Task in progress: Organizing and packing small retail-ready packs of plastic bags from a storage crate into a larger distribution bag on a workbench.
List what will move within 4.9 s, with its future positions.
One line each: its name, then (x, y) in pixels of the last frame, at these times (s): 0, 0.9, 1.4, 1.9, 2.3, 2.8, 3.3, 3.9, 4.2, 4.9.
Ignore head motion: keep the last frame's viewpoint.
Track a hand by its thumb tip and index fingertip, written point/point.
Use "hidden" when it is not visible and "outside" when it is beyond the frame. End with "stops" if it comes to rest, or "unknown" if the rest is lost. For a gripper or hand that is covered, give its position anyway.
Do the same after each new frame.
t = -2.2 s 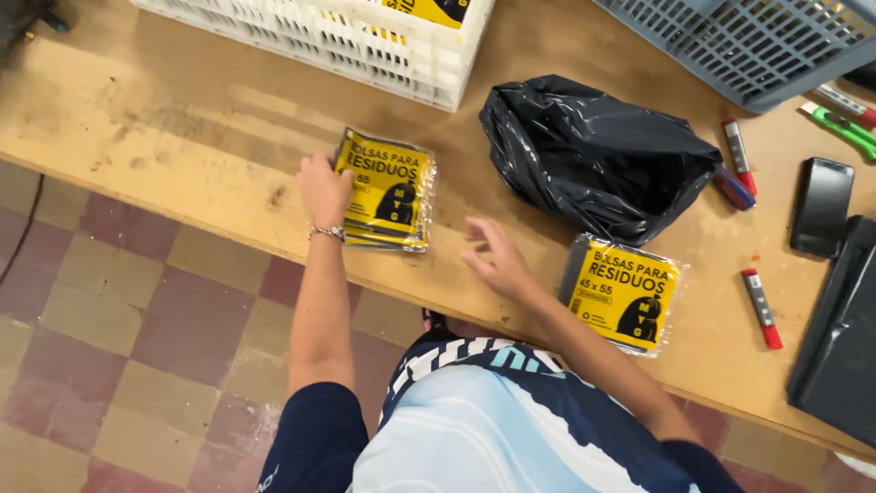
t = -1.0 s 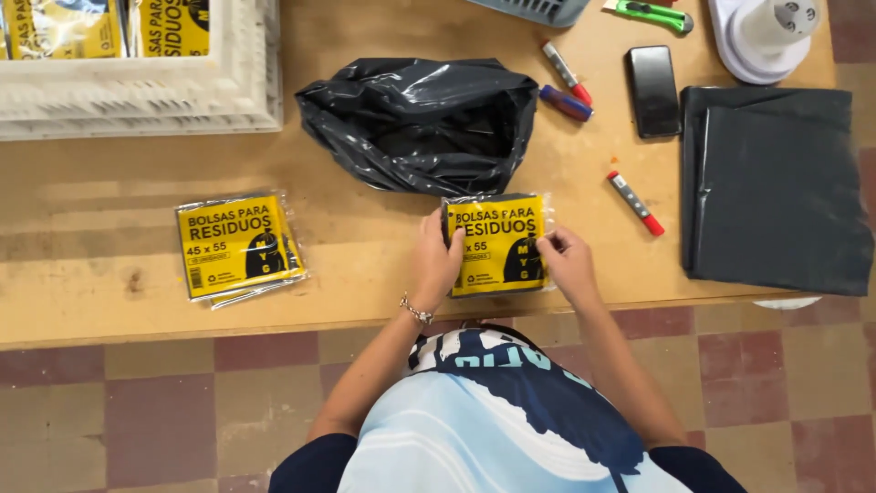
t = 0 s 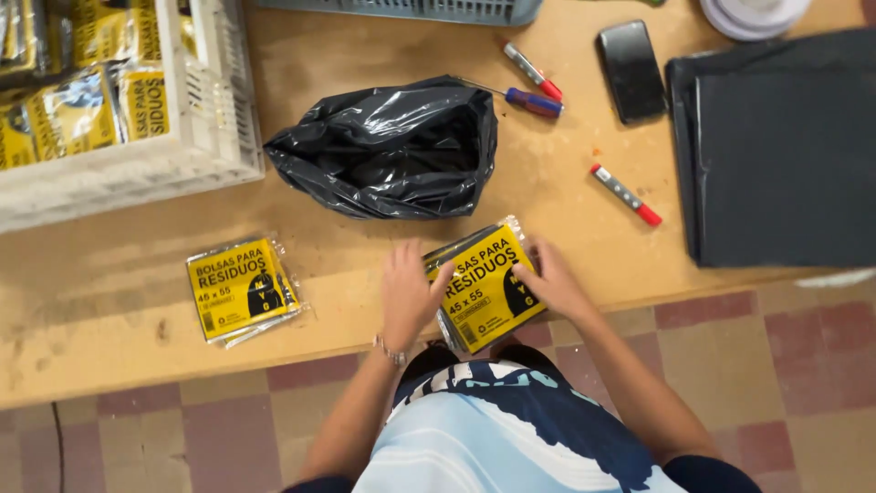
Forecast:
black plastic bag: (387, 149) (387, 149) (334, 189) (388, 253) (399, 212) (390, 222) (377, 230) (402, 212) (430, 214) (412, 188)
stack of yellow bag packs: (483, 286) (517, 331) (403, 157) (411, 201) (409, 218) (397, 203) (374, 205) (370, 202) (371, 215) (406, 212)
left hand: (458, 263)/(424, 245) (480, 298)/(468, 313) (394, 245)/(396, 229) (391, 275)/(389, 284) (329, 203)/(319, 174) (348, 279)/(351, 283) (375, 265)/(375, 266) (435, 242)/(429, 217) (441, 248)/(436, 216) (396, 211)/(391, 186)
right hand: (509, 270)/(525, 250) (542, 343)/(537, 329) (434, 160)/(420, 154) (425, 197)/(418, 190) (419, 220)/(419, 206) (400, 204)/(409, 199) (377, 206)/(404, 195) (431, 207)/(458, 166) (473, 192)/(497, 174) (412, 174)/(433, 158)

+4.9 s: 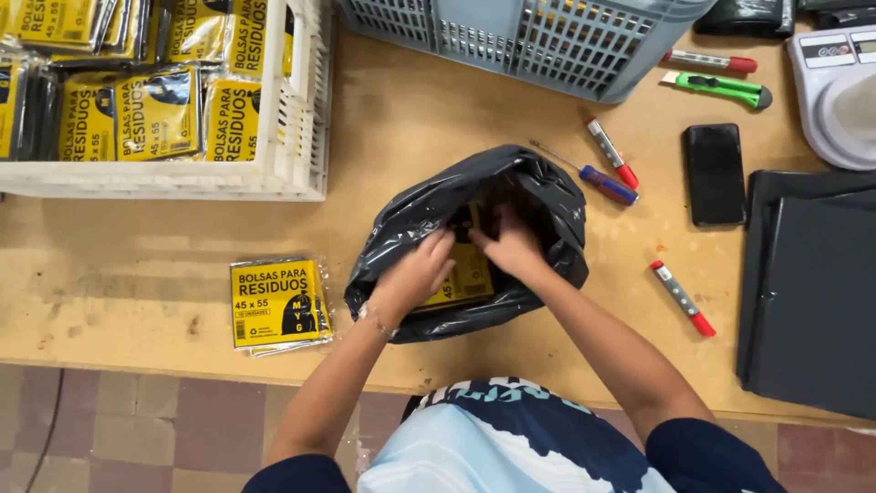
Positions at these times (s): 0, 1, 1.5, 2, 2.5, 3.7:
black plastic bag: (468, 242) (462, 256) (468, 248) (468, 253) (449, 250) (457, 250)
stack of yellow bag packs: (458, 267) (435, 255) (444, 238) (437, 255) (425, 258) (424, 289)
left hand: (450, 267)/(451, 241) (382, 262)/(361, 253) (483, 289)/(487, 275) (474, 310)/(479, 291) (471, 299)/(471, 295) (398, 334)/(399, 316)
right hand: (470, 227)/(492, 212) (447, 274)/(465, 245) (521, 290)/(516, 252) (498, 238)/(506, 231) (460, 237)/(461, 224) (462, 241)/(467, 238)

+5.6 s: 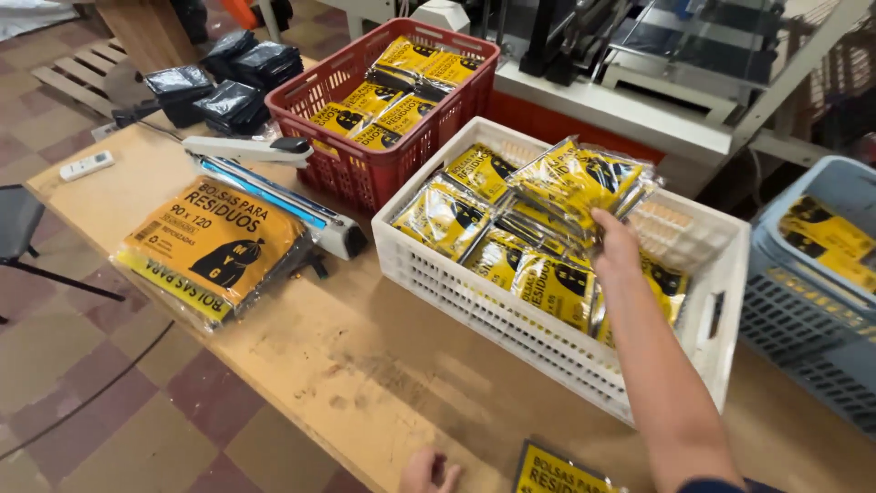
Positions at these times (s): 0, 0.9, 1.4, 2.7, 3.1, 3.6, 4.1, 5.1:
stack of yellow bag packs: (578, 182) (555, 491) (558, 464) outside outside (459, 450) (440, 435) (440, 435)
yellow bag pack: hidden hidden hidden (564, 447) (564, 447) (564, 447) (554, 439) outside
left hand: (458, 467)/(444, 461) (535, 480)/(512, 452) (517, 460)/(506, 450) outside outside/(502, 486) (414, 407)/(415, 418) (494, 413)/(482, 424) (490, 470)/(491, 453)
right hand: (590, 211)/(601, 208) outside outside/(593, 479) outside outside (494, 447)/(490, 449) (580, 470)/(609, 461) outside

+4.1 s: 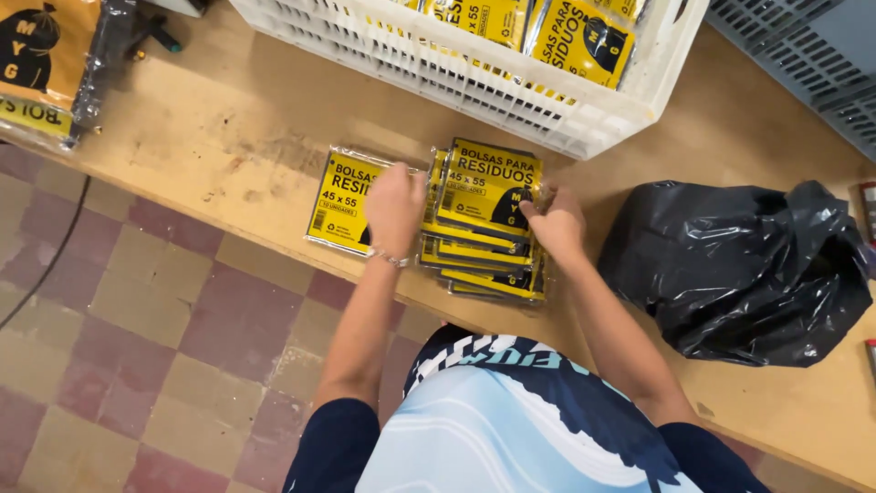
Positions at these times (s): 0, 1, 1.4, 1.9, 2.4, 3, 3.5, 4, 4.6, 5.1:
small pile of yellow bag packs: (493, 279) (493, 279) (493, 279) (493, 279) (493, 279) (493, 279) (493, 279) (493, 279) (508, 258) (517, 254)
yellow bag pack: (490, 186) (456, 242) (385, 213) (371, 200) (371, 200) (371, 200) hidden hidden hidden hidden
yellow bag pack: (479, 238) (479, 238) (479, 238) (479, 238) (499, 225) (513, 256) (395, 222) (388, 199) (367, 200) (367, 200)
left hand: (423, 174)/(412, 187) (412, 227)/(417, 212) (348, 195)/(339, 178) (423, 217)/(417, 209) (473, 225)/(446, 214) (480, 257)/(477, 230) (358, 200)/(356, 188) (348, 172)/(330, 159) (472, 266)/(469, 252) (475, 275)/(469, 250)
right hand: (515, 209)/(545, 195) (487, 242)/(498, 249) (411, 220)/(417, 229) (513, 229)/(541, 224) (541, 246)/(541, 237) (547, 244)/(578, 209) (423, 202)/(435, 205) (507, 214)/(524, 205) (559, 243)/(575, 236) (551, 257)/(566, 245)

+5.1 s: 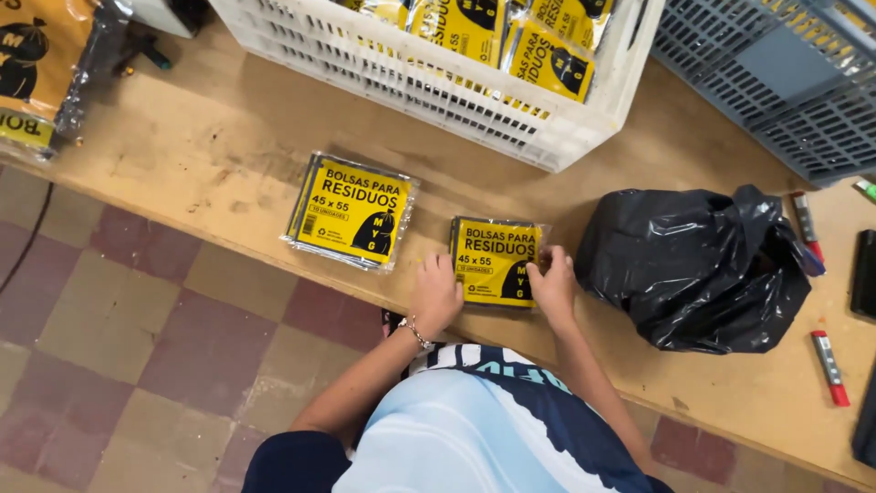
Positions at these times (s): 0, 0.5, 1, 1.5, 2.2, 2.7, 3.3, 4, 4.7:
small pile of yellow bag packs: (497, 262) (465, 256) (369, 214) (372, 221) (372, 221) (372, 221) (372, 221) hidden hidden
yellow bag pack: hidden hidden hidden (457, 16) (506, 0) (543, 80) outside (395, 203) (365, 207)
left hand: (457, 284)/(451, 260) (439, 251)/(436, 251) (325, 204)/(312, 195) (422, 19)/(406, 20) outside (537, 41)/(522, 47) outside (356, 211)/(347, 192) (334, 207)/(319, 184)
right hand: (528, 266)/(541, 255) (488, 254)/(497, 240) (395, 222)/(408, 214) (488, 230)/(493, 219) (476, 224)/(481, 223) (470, 226)/(478, 222) (504, 203)/(507, 201) (403, 204)/(417, 195) (390, 214)/(403, 210)

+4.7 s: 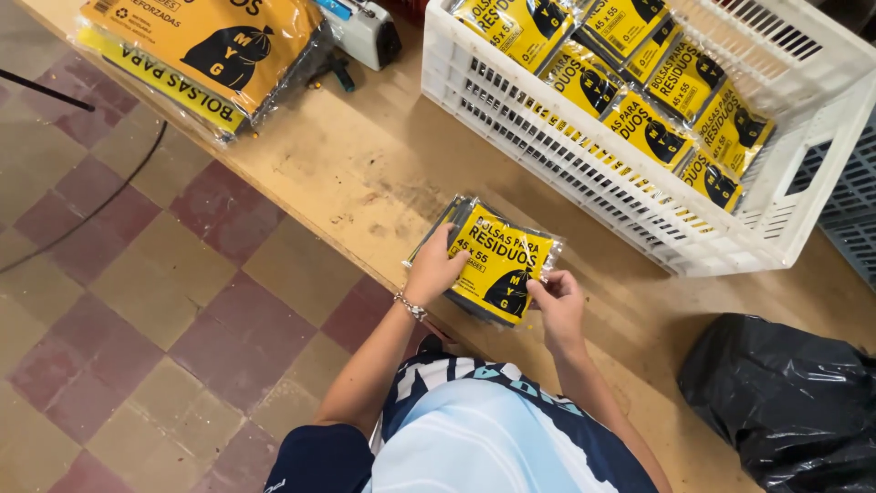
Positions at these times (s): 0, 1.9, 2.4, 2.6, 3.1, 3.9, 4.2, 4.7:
black plastic bag: (786, 405) (786, 405) (786, 405) (786, 405) (786, 405) (786, 405) (729, 383) (723, 377)
stack of yellow bag packs: (482, 266) (517, 328) (628, 322) (653, 345) outside outside outside outside
left hand: (473, 255)/(458, 229) (530, 280)/(533, 247) (529, 312)/(537, 268) (532, 332)/(541, 305) (650, 410)/(635, 353) outside/(832, 445) outside/(765, 452) outside
right hand: (524, 277)/(537, 276) (526, 293)/(523, 251) (547, 334)/(571, 319) (563, 354)/(583, 336) outside/(748, 426) outside (828, 436)/(812, 422) (811, 427)/(821, 411)

